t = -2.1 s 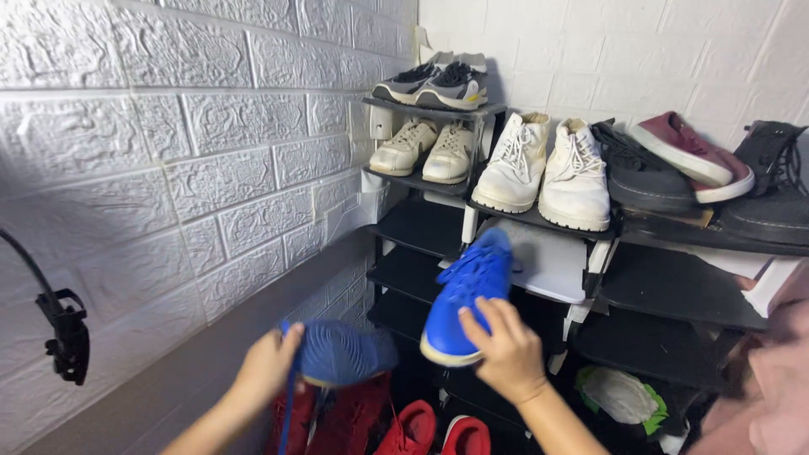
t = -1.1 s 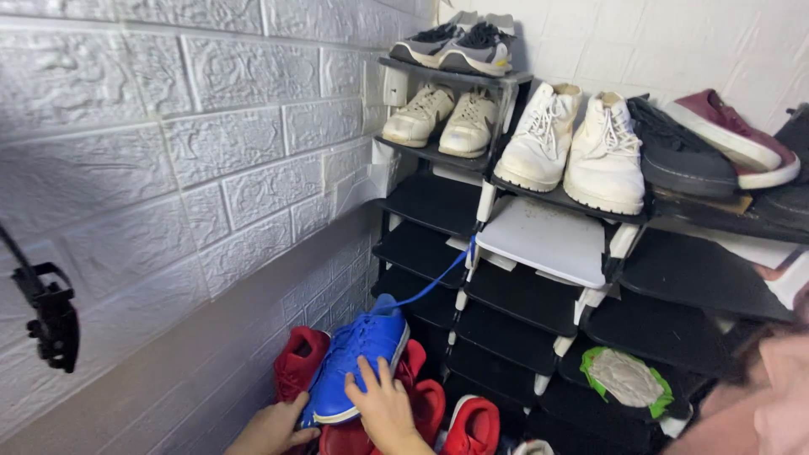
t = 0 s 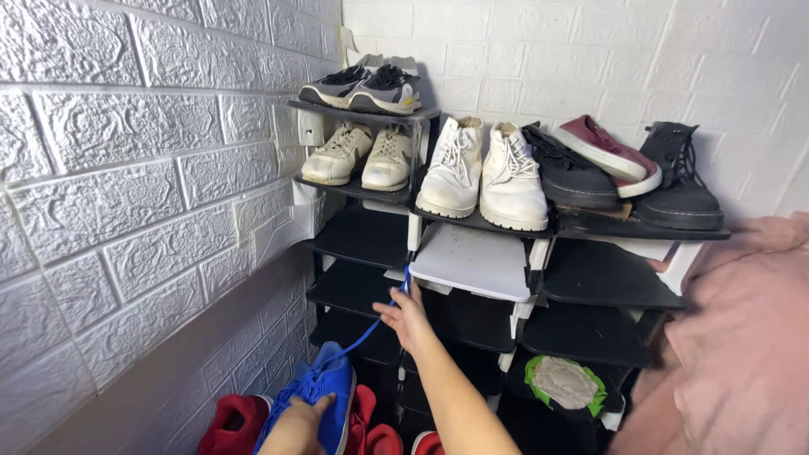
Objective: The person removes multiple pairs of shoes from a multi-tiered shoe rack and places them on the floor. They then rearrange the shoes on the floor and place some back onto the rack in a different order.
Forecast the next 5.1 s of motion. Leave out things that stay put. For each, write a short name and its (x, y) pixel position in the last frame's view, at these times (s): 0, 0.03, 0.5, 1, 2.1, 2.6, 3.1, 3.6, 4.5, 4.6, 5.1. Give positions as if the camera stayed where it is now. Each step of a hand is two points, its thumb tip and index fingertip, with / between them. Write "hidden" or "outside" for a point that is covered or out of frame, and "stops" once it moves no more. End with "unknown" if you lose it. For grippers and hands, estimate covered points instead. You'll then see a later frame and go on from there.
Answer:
blue sneaker with white sole: (313, 399) (314, 398) (310, 404) (357, 374) stops
green-edged cleaning cloth: (565, 383) (565, 383) (565, 383) (565, 383) (646, 275) (621, 272) (584, 260) (615, 274) (542, 300) (512, 268) (507, 272)
left hand: outside/(335, 393) outside/(337, 392) (314, 437)/(331, 386) (412, 367)/(411, 348) (493, 358)/(502, 289) (490, 357)/(499, 288) (494, 359)/(498, 290) (491, 358)/(496, 290) (496, 361)/(497, 292) (496, 360)/(495, 293) (512, 327)/(498, 279)
right hand: (395, 291)/(407, 282) (395, 290)/(404, 283) (422, 403)/(406, 380) (589, 437)/(580, 423) (649, 305)/(657, 290) (583, 269)/(594, 263) (568, 268)/(577, 268) (597, 287)/(598, 271) (564, 302)/(555, 284) (534, 288)/(531, 267) (561, 286)/(580, 256)

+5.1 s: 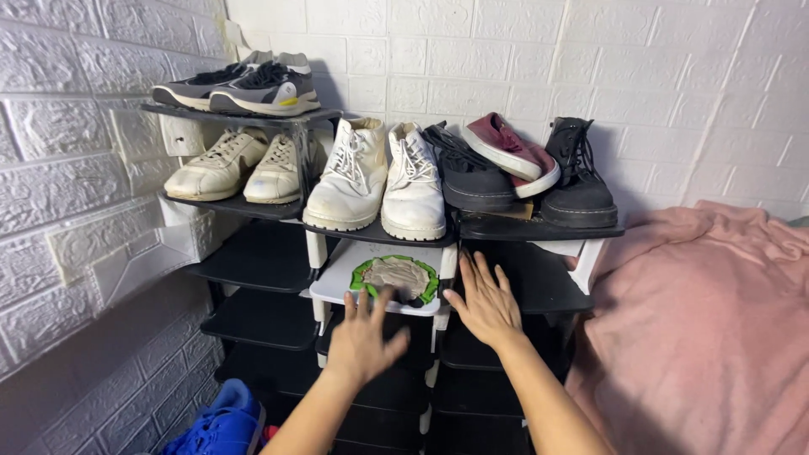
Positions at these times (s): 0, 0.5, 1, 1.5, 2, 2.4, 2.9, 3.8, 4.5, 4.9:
green-edged cleaning cloth: (394, 278) (400, 256) (401, 288) (369, 289) (364, 251) (382, 289) (258, 271) (221, 262) (242, 261) (282, 335)
left hand: (403, 335)/(387, 287) (399, 260)/(393, 252) (408, 316)/(405, 282) (381, 271)/(356, 243) (404, 259)/(397, 251) (369, 304)/(385, 296) (260, 279)/(262, 271) (266, 257)/(245, 256) (257, 288)/(259, 276) (320, 333)/(312, 315)
right hand: (449, 286)/(466, 254) (450, 285)/(466, 253) (450, 288)/(465, 261) (447, 288)/(462, 262) (451, 287)/(465, 262) (451, 288)/(465, 263) (452, 290)/(466, 266) stops

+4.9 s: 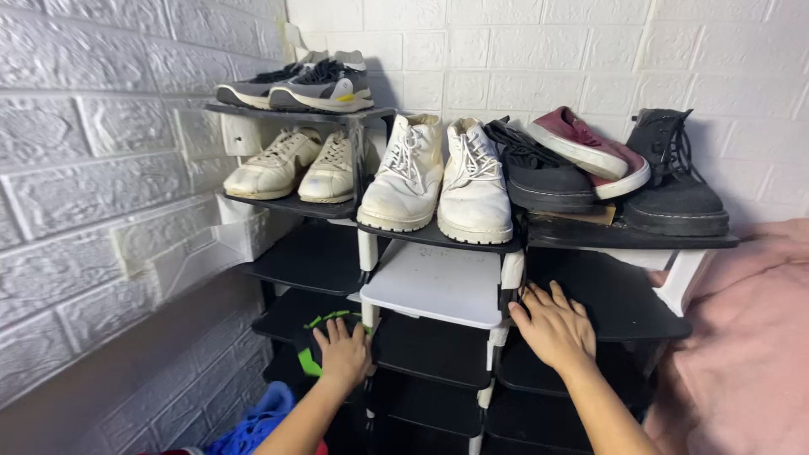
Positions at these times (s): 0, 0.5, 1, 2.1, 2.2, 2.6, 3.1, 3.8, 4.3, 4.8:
green-edged cleaning cloth: (329, 339) (290, 316) (297, 323) (440, 337) (449, 345) (418, 355) (399, 358) (363, 429) (326, 370) (372, 412)
left hand: (365, 338)/(358, 319) (335, 309)/(333, 295) (321, 324)/(315, 316) (466, 339)/(459, 319) (477, 356)/(476, 337) (428, 333)/(417, 322) (407, 315)/(402, 290) (415, 322)/(411, 295) (420, 322)/(419, 293) (413, 321)/(411, 292)
right hand: (514, 304)/(526, 284) (520, 304)/(531, 284) (517, 302)/(527, 285) (513, 300)/(523, 284) (514, 300)/(522, 284) (509, 303)/(519, 285) (437, 354)/(437, 348) (361, 432)/(350, 420) (320, 389)/(321, 369) (369, 421)/(349, 408)

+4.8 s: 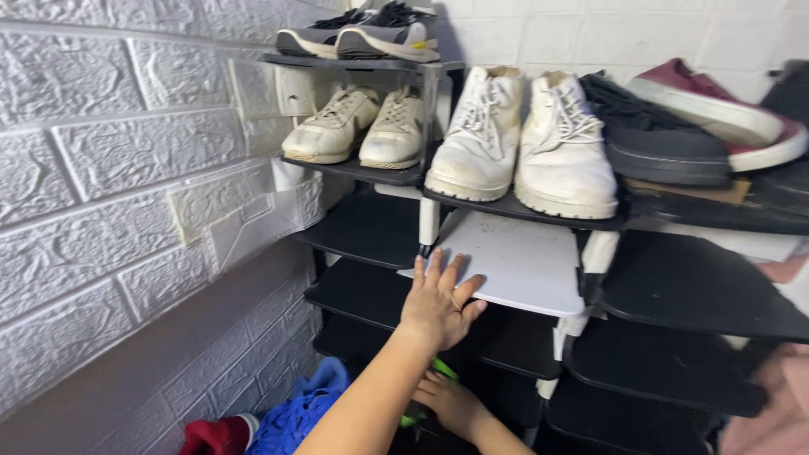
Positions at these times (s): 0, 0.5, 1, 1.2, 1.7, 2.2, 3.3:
green-edged cleaning cloth: (427, 389) (455, 365) (444, 373) (475, 399) outside outside (638, 414)
left hand: (484, 305)/(481, 273) (488, 307)/(480, 273) (490, 312)/(478, 273) (492, 314)/(478, 273) (499, 314)/(481, 270) stops
right hand: (423, 398)/(403, 382) (450, 370)/(464, 352) (464, 386)/(460, 365) (495, 419)/(476, 400) (628, 444)/(614, 437) outside (604, 406)/(605, 385)

